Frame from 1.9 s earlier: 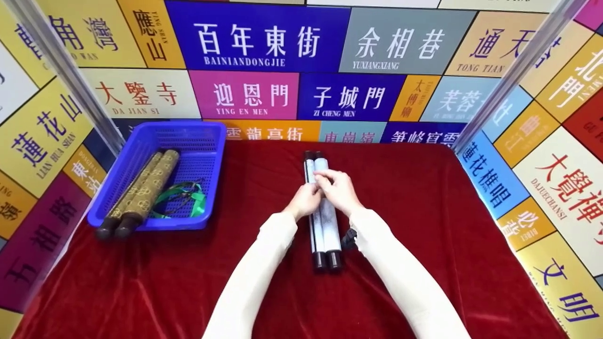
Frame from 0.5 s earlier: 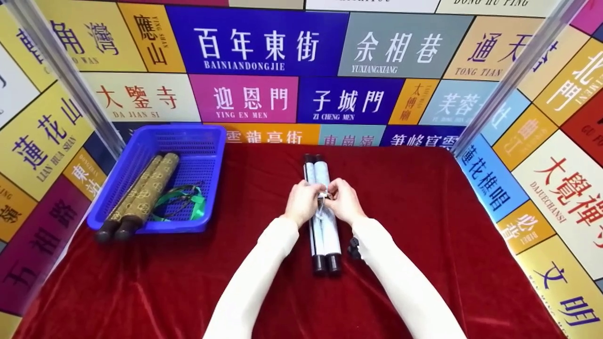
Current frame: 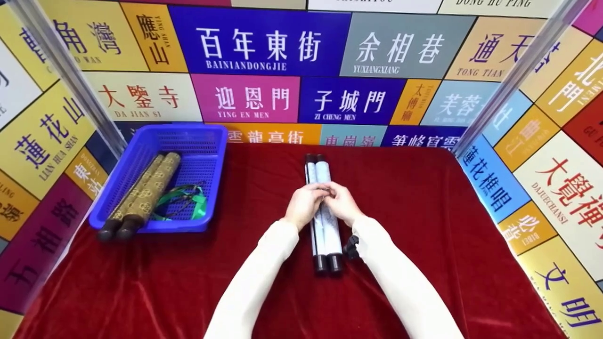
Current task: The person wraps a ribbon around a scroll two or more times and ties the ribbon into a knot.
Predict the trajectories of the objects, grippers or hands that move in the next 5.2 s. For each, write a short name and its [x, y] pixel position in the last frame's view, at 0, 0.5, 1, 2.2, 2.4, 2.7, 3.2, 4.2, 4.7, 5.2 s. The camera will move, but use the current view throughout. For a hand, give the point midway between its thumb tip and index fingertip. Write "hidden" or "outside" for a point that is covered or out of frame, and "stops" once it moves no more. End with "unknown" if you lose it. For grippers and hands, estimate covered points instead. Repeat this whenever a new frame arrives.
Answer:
left hand: [333, 190] [303, 195] [316, 194] [324, 186] [327, 186] [325, 184] [328, 187] [323, 183] [325, 188] [330, 189]
right hand: [328, 187] [349, 192] [341, 190] [334, 182] [331, 185] [328, 188] [330, 192] [340, 187] [332, 189] [331, 190]

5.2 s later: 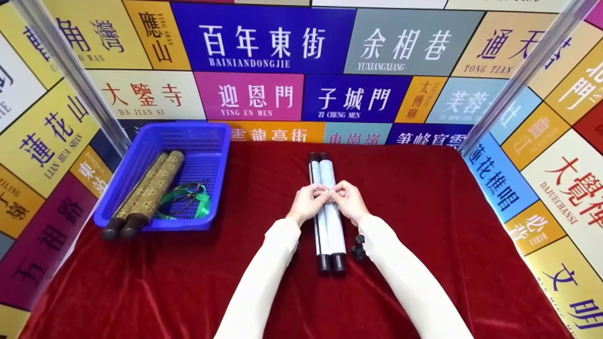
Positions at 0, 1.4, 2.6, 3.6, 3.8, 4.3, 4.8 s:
left hand: [334, 188] [332, 189] [317, 195] [316, 196] [315, 197] [324, 197] [333, 211]
right hand: [335, 189] [333, 190] [350, 193] [345, 193] [345, 193] [347, 196] [352, 195]

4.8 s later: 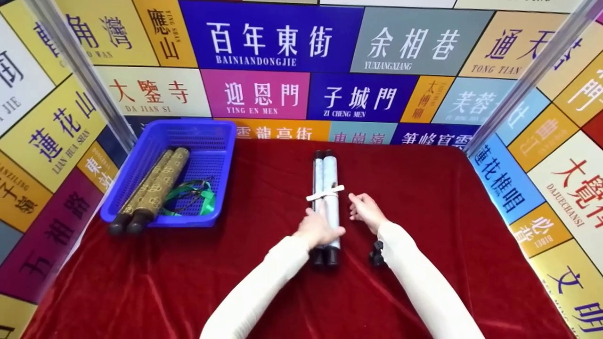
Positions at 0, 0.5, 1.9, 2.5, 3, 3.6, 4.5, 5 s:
pale blue scroll: [326, 204] [264, 169] [204, 180] [205, 187] stops
white ribbon: [326, 193] [265, 154] [204, 167] stops
gold patterned scroll: [154, 188] [154, 188] [154, 188] [154, 188] [159, 185] [160, 183] [247, 168] [312, 195]
left hand: [337, 210] [266, 177] [205, 186] [196, 176] [158, 199] [159, 198] [244, 185] [312, 207]

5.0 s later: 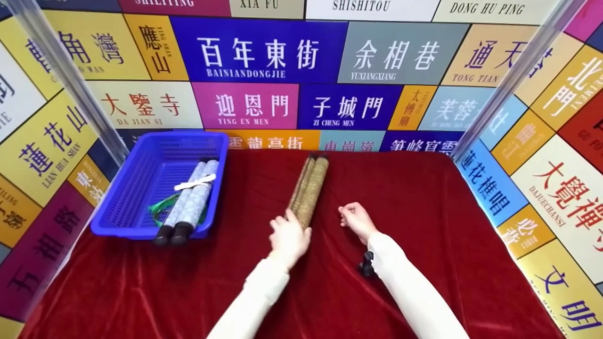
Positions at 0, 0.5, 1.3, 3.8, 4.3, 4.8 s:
gold patterned scroll: [303, 202] [317, 202] [330, 209] stops
left hand: [303, 214] [322, 217] [338, 229] unknown

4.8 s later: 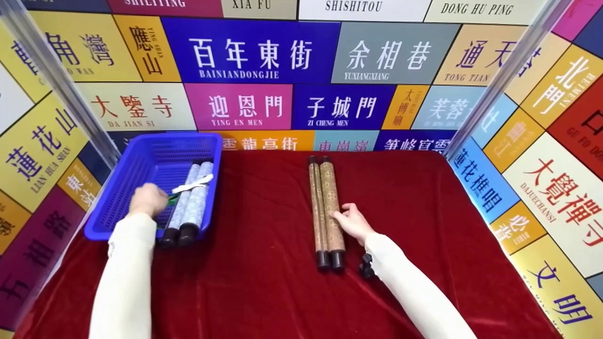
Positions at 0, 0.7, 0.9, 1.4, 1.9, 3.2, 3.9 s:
gold patterned scroll: [326, 211] [326, 211] [326, 211] [326, 211] [326, 211] [339, 205] [366, 190]
thin brown ribbon: [170, 199] [165, 191] [181, 191] [220, 190] [259, 189] [265, 208] [271, 214]
left hand: [172, 192] [183, 153] [209, 146] [278, 154] [336, 164] [349, 172] [339, 190]
right hand: [342, 205] [340, 205] [339, 205] [336, 207] [336, 208] [344, 200] [369, 192]

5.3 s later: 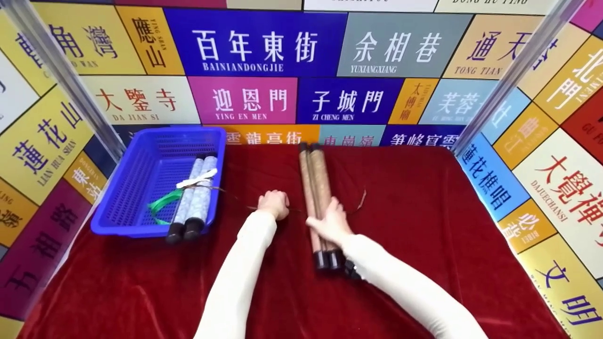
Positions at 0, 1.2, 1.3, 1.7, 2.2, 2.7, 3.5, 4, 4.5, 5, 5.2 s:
thin brown ribbon: [278, 209] [287, 210] [287, 210] [287, 211] [288, 213] [294, 215] [333, 209] [333, 210] [334, 208] [312, 195] [318, 199]
left hand: [291, 205] [296, 203] [298, 205] [273, 206] [260, 195] [264, 194] [272, 186] [281, 176] [300, 178] [333, 195] [331, 191]
right hand: [328, 203] [329, 201] [338, 201] [348, 212] [357, 199] [382, 186] [411, 171] [400, 161] [373, 147] [314, 175] [327, 182]

